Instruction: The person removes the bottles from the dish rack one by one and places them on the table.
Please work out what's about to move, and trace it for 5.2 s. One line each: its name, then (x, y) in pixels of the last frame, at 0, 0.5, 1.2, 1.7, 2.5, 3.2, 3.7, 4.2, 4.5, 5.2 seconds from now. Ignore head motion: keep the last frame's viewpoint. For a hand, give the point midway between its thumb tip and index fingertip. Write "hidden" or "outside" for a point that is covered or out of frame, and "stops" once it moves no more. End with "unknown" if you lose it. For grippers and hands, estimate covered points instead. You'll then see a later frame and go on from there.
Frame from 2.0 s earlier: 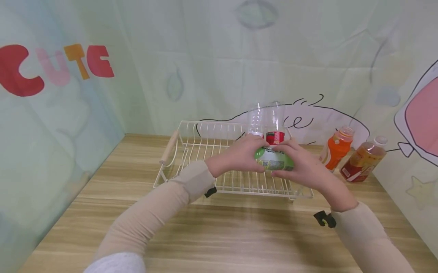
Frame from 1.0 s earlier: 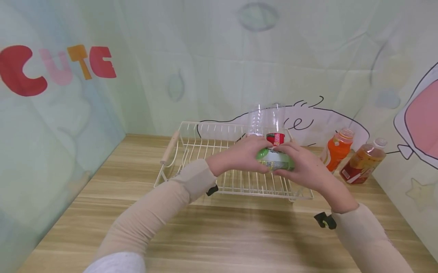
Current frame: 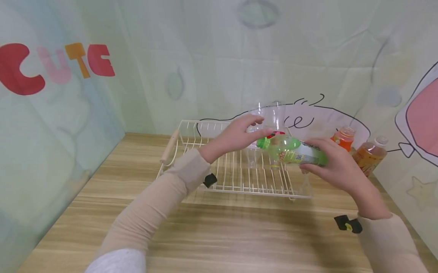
green plastic bottle: (296, 151) (328, 147) (373, 151) (392, 163) (398, 177) (390, 180) stops
left hand: (258, 125) (252, 120) (244, 118) (241, 119) (241, 127) (244, 134) (246, 137) (247, 140) (247, 140) (248, 136)
right hand: (292, 156) (324, 152) (367, 152) (384, 165) (388, 177) (382, 180) (383, 181) (383, 181) (384, 181) (395, 180)

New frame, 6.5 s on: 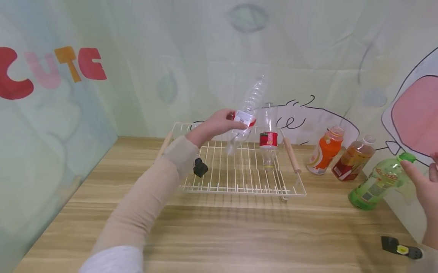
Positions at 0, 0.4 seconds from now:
clear bottle with white label: (246, 117) (256, 123)
left hand: (235, 122) (243, 129)
right hand: (411, 155) (397, 138)

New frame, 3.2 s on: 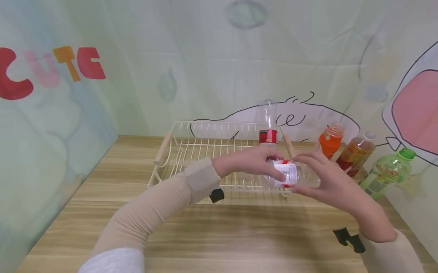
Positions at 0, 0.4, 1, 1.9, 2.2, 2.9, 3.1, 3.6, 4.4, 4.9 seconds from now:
clear bottle with white label: (285, 173) (286, 177) (288, 180) (304, 170) (327, 159) (353, 154) (353, 156) (354, 159) (347, 164) (345, 165)
left hand: (275, 173) (276, 176) (278, 178) (274, 135) (267, 124) (254, 113) (251, 114) (253, 120) (256, 129) (258, 132)
right hand: (283, 176) (281, 180) (281, 181) (302, 174) (320, 166) (347, 156) (347, 159) (348, 162) (339, 168) (336, 168)

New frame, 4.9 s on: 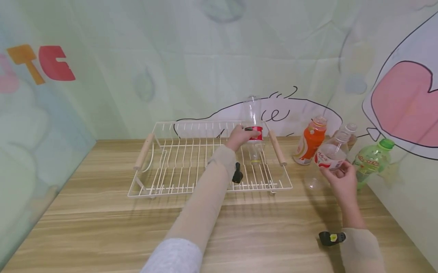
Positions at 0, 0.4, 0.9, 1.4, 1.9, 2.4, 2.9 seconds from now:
clear bottle with red label: (255, 132) (255, 132) (255, 132) (256, 126) (250, 120) (243, 113) hidden
left hand: (244, 130) (250, 134) (248, 134) (245, 128) (240, 121) (232, 113) (234, 120)
right hand: (321, 163) (322, 162) (321, 163) (328, 159) (342, 153) (354, 144) (326, 140)

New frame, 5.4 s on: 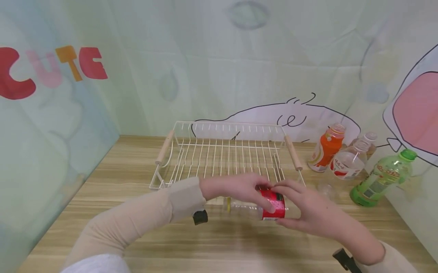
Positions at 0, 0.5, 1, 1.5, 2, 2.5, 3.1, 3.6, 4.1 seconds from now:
clear bottle with red label: (273, 205) (275, 207) (292, 200) (332, 185) (352, 182) (342, 183) (336, 183) (335, 181) (334, 179)
left hand: (265, 201) (266, 203) (257, 180) (238, 166) (232, 179) (222, 186) (218, 186) stops
right hand: (264, 205) (266, 207) (286, 201) (325, 188) (340, 181) (331, 184) (325, 184) (323, 182) (323, 181)

